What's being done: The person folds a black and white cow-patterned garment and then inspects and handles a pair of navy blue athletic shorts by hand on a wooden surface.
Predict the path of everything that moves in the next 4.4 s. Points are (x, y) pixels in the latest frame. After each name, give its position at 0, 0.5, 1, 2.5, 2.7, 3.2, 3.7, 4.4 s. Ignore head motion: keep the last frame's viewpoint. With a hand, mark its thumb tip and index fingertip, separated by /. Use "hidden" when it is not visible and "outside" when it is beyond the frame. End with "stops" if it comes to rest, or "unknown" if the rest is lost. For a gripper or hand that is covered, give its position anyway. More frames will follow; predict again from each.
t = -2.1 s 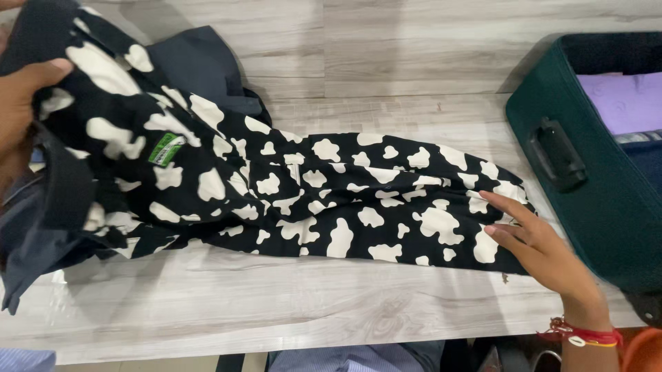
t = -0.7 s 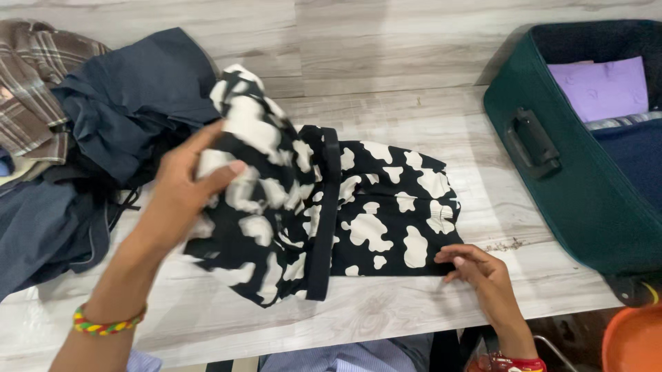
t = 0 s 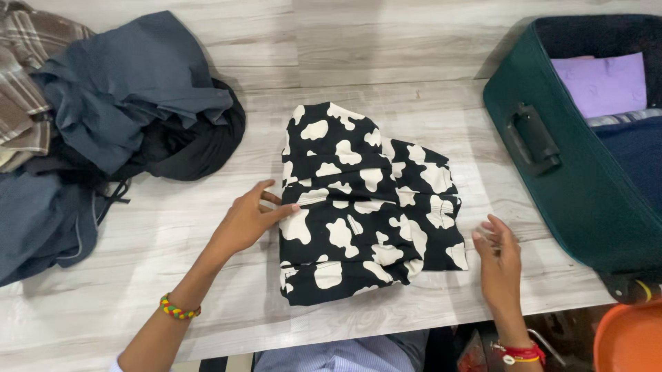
black and white cow-print pants: (357, 207) (342, 204) (320, 192) outside (16, 69) (37, 96) (78, 97) (71, 91)
left hand: (297, 207)/(267, 177) (300, 211)/(291, 195) (297, 212)/(296, 187) (56, 82)/outside (115, 101)/(71, 43) (144, 102)/(80, 44) (156, 157)/(134, 100) (166, 157)/(140, 88)
right hand: (474, 234)/(488, 216) (396, 202)/(395, 193) (299, 249)/(315, 187) (378, 245)/(383, 183) (372, 255)/(377, 196) (374, 265)/(377, 211) (380, 272)/(383, 220) (370, 274)/(365, 240)

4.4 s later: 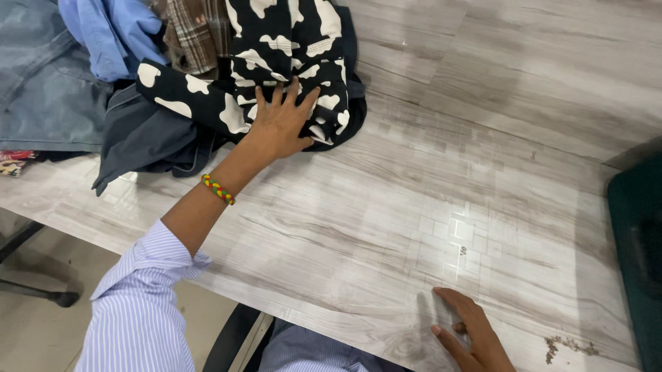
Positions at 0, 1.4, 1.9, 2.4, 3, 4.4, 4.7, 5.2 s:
black and white cow-print pants: (274, 70) (383, 69) stops
navy blue athletic pants with drawstring: hidden outside outside outside (454, 199) (511, 223) (479, 228) (470, 216)
left hand: (309, 141)/(320, 83) (453, 235)/(460, 218) (453, 236)/(456, 223) (508, 252)/(512, 179) (450, 131)/(464, 111) (436, 119)/(427, 80) (450, 217)/(468, 168) (430, 176)/(449, 156)
right hand: (431, 322)/(438, 288) outside unknown

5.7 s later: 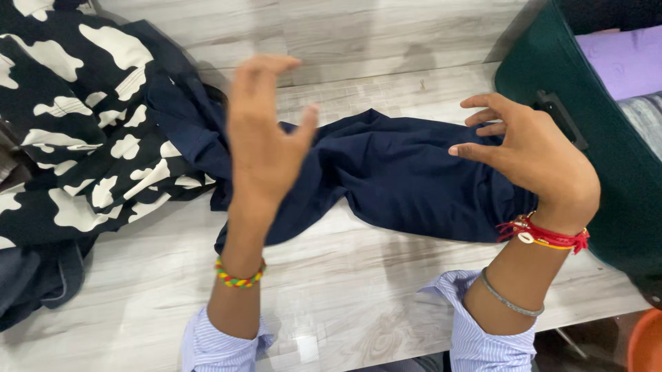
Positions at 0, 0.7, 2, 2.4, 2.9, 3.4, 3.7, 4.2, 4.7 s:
navy blue athletic pants with drawstring: (357, 174) (354, 178) (368, 185) (412, 180) (356, 193) (371, 171) (355, 187) (326, 199) (287, 180)
left hand: (314, 124)/(296, 76) (363, 122)/(363, 122) (292, 117)/(288, 130) (329, 138)/(300, 93) (301, 117)/(312, 123) (315, 125)/(304, 97) (352, 134)/(333, 96) (315, 102)/(302, 66) (150, 100)/(130, 70)
right hand: (454, 155)/(470, 108) (427, 176)/(432, 121) (450, 154)/(447, 128) (445, 118)/(455, 96) (379, 183)/(388, 143) (442, 102)/(436, 83) (439, 98)/(425, 77) (392, 186)/(380, 135) (412, 201)/(394, 189)

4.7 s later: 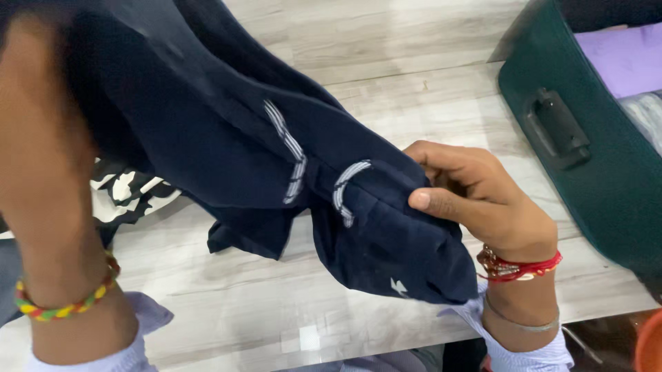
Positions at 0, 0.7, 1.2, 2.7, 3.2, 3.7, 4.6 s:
navy blue athletic pants with drawstring: (279, 170) (323, 178) (298, 206) (293, 204) (290, 204) (294, 203) (297, 212)
left hand: (145, 93)/(125, 62) (375, 162)/(375, 139) (349, 170)/(353, 163) (358, 151)/(350, 144) (363, 163)/(366, 158) (365, 186)/(352, 179) (391, 187)/(386, 181)
right hand: (404, 191)/(387, 180) (410, 147)/(413, 129) (375, 194)/(373, 191) (414, 169)/(413, 168) (414, 164)/(411, 159) (395, 187)/(389, 184) (397, 168)/(393, 165)

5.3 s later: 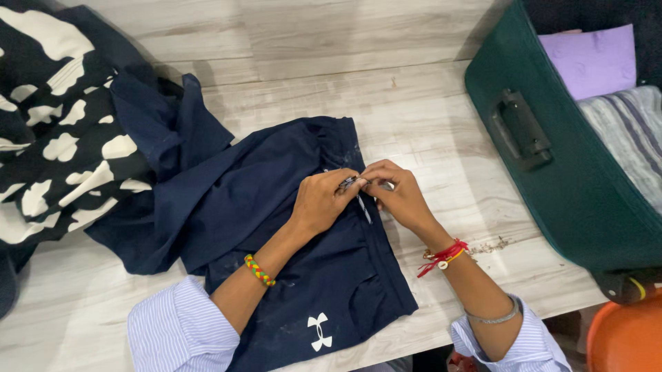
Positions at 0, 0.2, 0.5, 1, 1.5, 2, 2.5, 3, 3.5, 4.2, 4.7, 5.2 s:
navy blue athletic pants with drawstring: (264, 217) (263, 216) (262, 213) (267, 215) (268, 221) (270, 231) (272, 222) (272, 223) (268, 223) (272, 224) (272, 230) (269, 230)
left hand: (364, 182)/(361, 177) (364, 183)/(359, 178) (364, 187)/(362, 179) (369, 191)/(350, 195) (383, 221)/(362, 219) (381, 280)/(365, 270) (380, 289)/(370, 275) (379, 232)/(378, 209) (372, 237)/(365, 208) (371, 237)/(357, 228) (375, 256)/(366, 249) (374, 230)/(374, 217)
right hand: (365, 186)/(359, 182) (370, 183)/(362, 173) (367, 190)/(364, 174) (384, 174)/(374, 172) (403, 158)/(393, 148) (400, 154)/(390, 142) (388, 171)/(377, 137) (399, 173)/(379, 138) (369, 178)/(370, 168) (373, 170)/(374, 163) (381, 163)/(379, 158) (384, 164)/(383, 154)

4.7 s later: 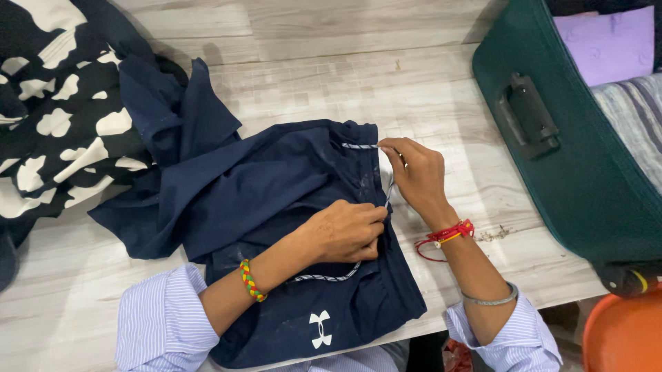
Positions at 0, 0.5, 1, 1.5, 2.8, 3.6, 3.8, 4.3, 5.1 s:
left hand: (374, 242)/(365, 235) (374, 216)/(375, 203) (367, 201)/(364, 148) (365, 201)/(367, 161) (352, 168)/(354, 160) (356, 174)/(359, 162) (348, 164)/(351, 158) (348, 162)/(345, 167) (352, 168)/(349, 177)
right hand: (385, 147)/(383, 143) (387, 149)/(387, 138) (369, 176)/(363, 146) (365, 178)/(355, 152) (361, 173)/(365, 168) (369, 170)/(371, 175) (374, 164)/(378, 177) (369, 172)/(387, 184) (369, 175)/(384, 184)

